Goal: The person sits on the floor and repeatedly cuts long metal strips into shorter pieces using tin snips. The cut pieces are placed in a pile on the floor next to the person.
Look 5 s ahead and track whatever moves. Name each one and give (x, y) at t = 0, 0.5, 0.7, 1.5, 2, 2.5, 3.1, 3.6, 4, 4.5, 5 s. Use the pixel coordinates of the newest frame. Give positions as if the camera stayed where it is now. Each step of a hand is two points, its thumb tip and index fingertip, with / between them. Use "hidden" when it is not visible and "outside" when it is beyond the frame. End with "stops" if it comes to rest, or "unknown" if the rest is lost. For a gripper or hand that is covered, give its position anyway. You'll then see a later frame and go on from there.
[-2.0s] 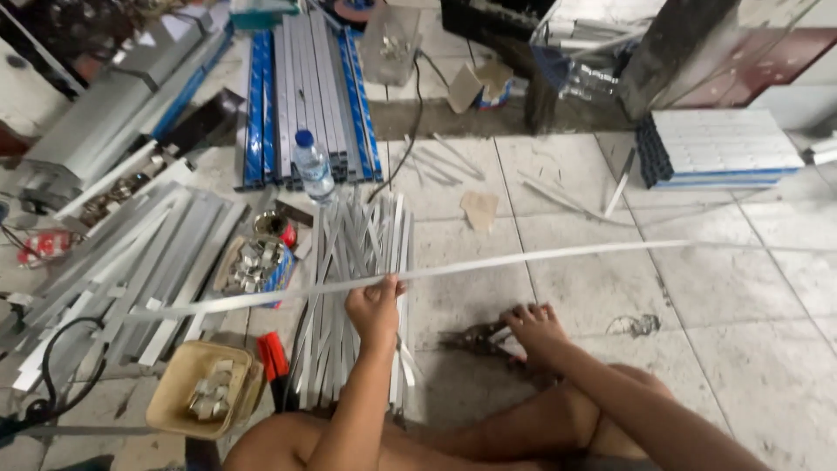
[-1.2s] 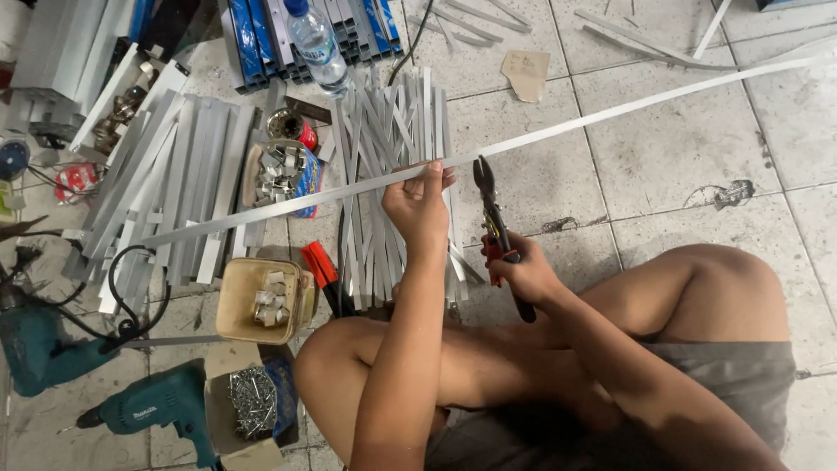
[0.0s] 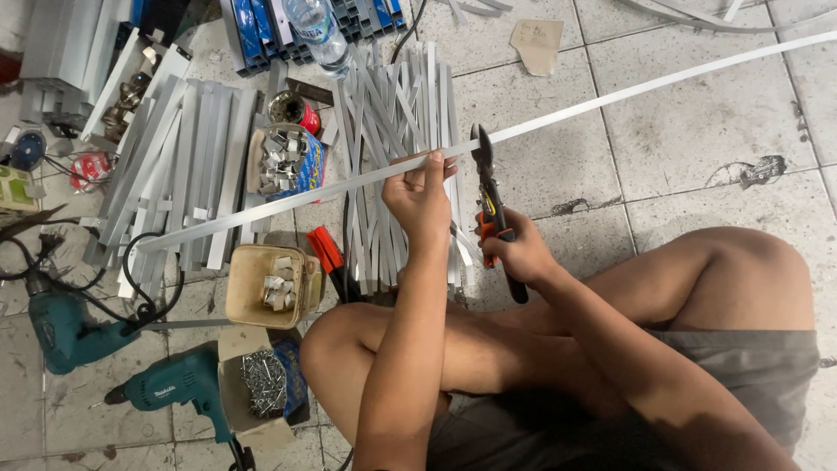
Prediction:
tin snips with orange and black handles: (492, 209) (525, 191) (540, 164) (533, 199) stops
long thin metal strip: (473, 145) (629, 79) (629, 79) (629, 79) (613, 89) (660, 80) (586, 166) (446, 158) (437, 141) (459, 140) (443, 147)
short metal strip: (303, 199) (304, 195) (297, 80) (397, 123) (397, 63) (405, 98) (318, 134) (334, 161) (325, 134) (334, 143) (332, 153)
left hand: (439, 155)/(435, 157) (433, 152)/(431, 156) (426, 170)/(422, 172) (395, 203)/(391, 202) (410, 169)/(407, 164) (459, 148)/(454, 138) (378, 144)/(376, 141) (393, 148)/(392, 150) (413, 153)/(411, 155) (412, 158)/(413, 157) (446, 162)/(443, 164)
right hand: (484, 245)/(479, 231) (507, 230)/(507, 213) (532, 202)/(540, 172) (548, 182)/(555, 125) (591, 105)/(587, 102) (508, 129)/(502, 128) (601, 180)/(640, 196) (484, 163)/(475, 158) (490, 156)/(482, 152) (493, 159)/(481, 154) (478, 165)/(472, 156)

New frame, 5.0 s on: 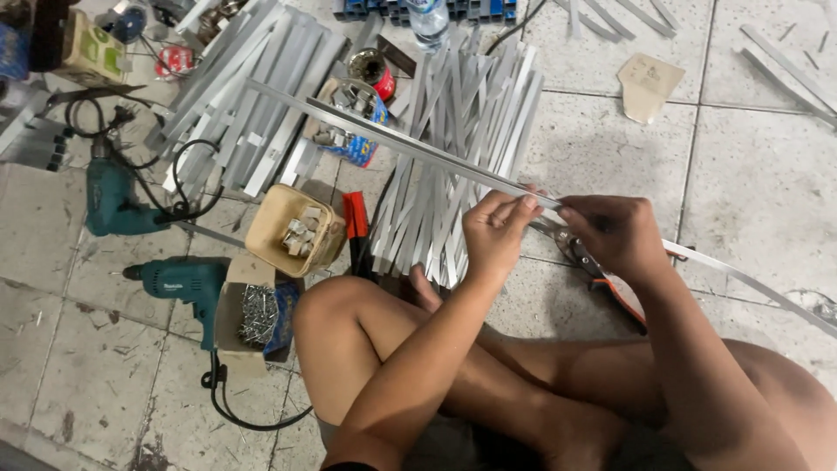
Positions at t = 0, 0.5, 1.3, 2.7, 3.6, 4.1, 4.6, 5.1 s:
long thin metal strip: (549, 203) (531, 200) (514, 211) (522, 216) (569, 218) (537, 210) (536, 210) (570, 216)
short metal strip: (425, 149) (428, 170) (420, 177) (427, 179) (432, 177) (445, 177) (439, 177) (424, 171)
left hand: (533, 200)/(529, 200) (372, 151)/(372, 155) (333, 147)/(272, 136) (338, 145)/(288, 133) (334, 146)/(291, 136) (343, 140)/(297, 130) (338, 141)/(291, 135) (553, 212)/(552, 204)
right hand: (565, 215)/(561, 204) (583, 219)/(567, 205) (581, 234)/(553, 216) (581, 234)/(552, 219) (600, 241)/(591, 226) (608, 241)/(599, 230) (606, 242)/(597, 229) (601, 234)/(595, 231)

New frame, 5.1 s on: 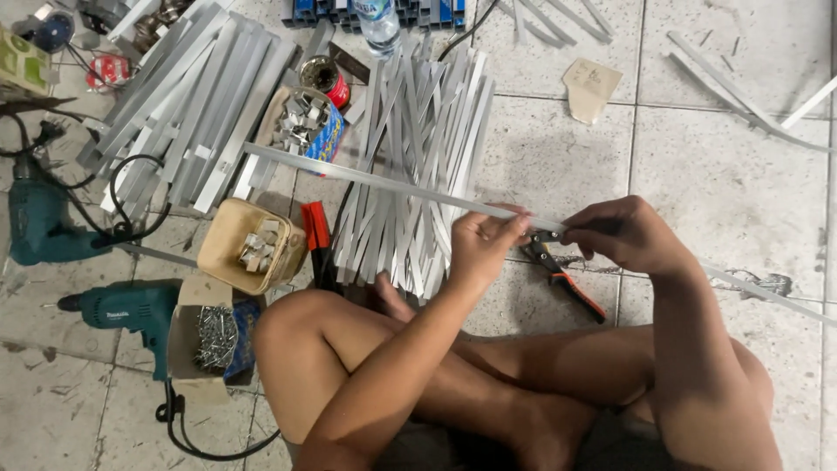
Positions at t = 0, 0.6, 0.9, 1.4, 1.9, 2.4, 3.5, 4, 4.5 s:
tin snips with orange and black handles: (549, 262) (549, 262) (549, 262) (528, 273) (521, 262) (541, 257) (761, 367) stops
long thin metal strip: (539, 222) (534, 199) (512, 173) (518, 169) (536, 174) (729, 183) (771, 270) outside (690, 281)
short metal strip: (392, 184) (366, 182) (326, 165) (328, 168) (342, 178) (350, 185) (449, 155) (492, 150) (493, 198)
short metal strip: hidden hidden hidden hidden hidden (343, 177) (431, 158) (537, 206) (537, 206)
left hand: (523, 220)/(522, 212) (512, 196)/(505, 193) (491, 170)/(485, 169) (482, 169)/(476, 164) (482, 173)/(477, 169) (485, 177)/(479, 172) (415, 265)/(421, 255) (499, 276)/(492, 262) (624, 277)/(608, 246)
right hand: (569, 239)/(563, 236) (565, 242)/(570, 232) (587, 307)/(616, 234) (515, 314)/(517, 301) (495, 294)/(496, 284) (503, 288)/(515, 282) (645, 251)/(650, 234) (696, 245)/(693, 235) (654, 259)/(655, 252)

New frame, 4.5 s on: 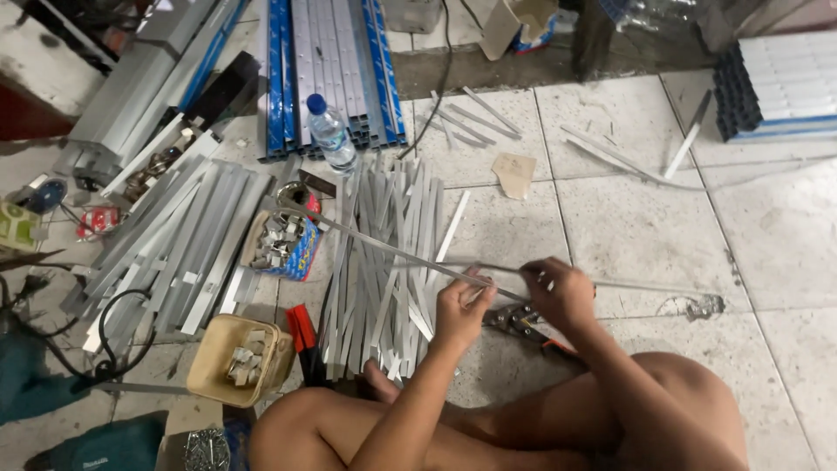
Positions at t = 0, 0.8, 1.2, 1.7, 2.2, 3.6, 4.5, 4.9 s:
long thin metal strip: (510, 270) (530, 253) (521, 244) (518, 260) (471, 254) (446, 270) (453, 267) (456, 265)
short metal strip: (386, 246) (381, 241) (357, 264) (385, 249) (379, 232) (375, 255) (386, 250) (384, 251)
left hand: (494, 287)/(482, 267) (463, 259)/(457, 252) (441, 251)/(434, 249) (482, 268)/(473, 259) (392, 238)/(386, 233) (302, 254)/(288, 254) (302, 238)/(255, 234) (297, 240)/(255, 235)
right hand: (524, 273)/(523, 267) (509, 267)/(507, 266) (516, 265)/(515, 268) (513, 277)/(503, 270) (507, 263)/(497, 259) (499, 272)/(495, 274) (513, 272)/(511, 275) (516, 274)/(513, 274)

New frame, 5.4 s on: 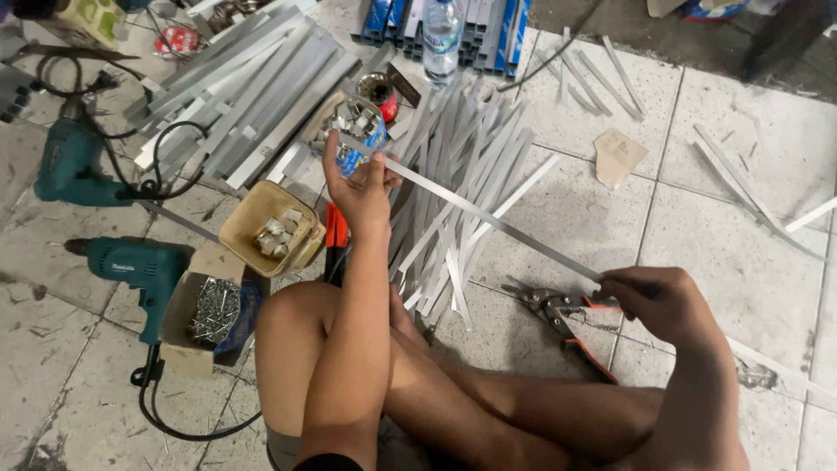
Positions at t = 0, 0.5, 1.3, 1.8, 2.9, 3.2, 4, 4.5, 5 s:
tin snips with orange and black handles: (557, 314) (557, 314) (557, 314) (557, 314) (557, 314) (557, 314) (557, 317) (547, 294) (544, 291)
long thin metal strip: (575, 266) (589, 276) (591, 277) (592, 278) (579, 265) (574, 243) (564, 225) stops
short metal strip: (468, 207) (472, 212) (468, 210) (468, 213) (431, 210) (398, 198) (383, 178) (384, 180) (377, 181)
left hand: (378, 155)/(333, 132) (383, 159)/(340, 137) (380, 158)/(336, 138) (371, 162)/(328, 144) (564, 261)/(558, 260) (549, 237)/(546, 234) (546, 220)/(541, 221) stops
right hand: (608, 289)/(601, 286) (611, 294)/(605, 285) (609, 291)/(603, 294) (608, 293)/(601, 284) (600, 272)/(597, 261) (603, 375)/(621, 299) (531, 356)/(528, 346) (518, 331)/(514, 321) (513, 326)/(514, 320)

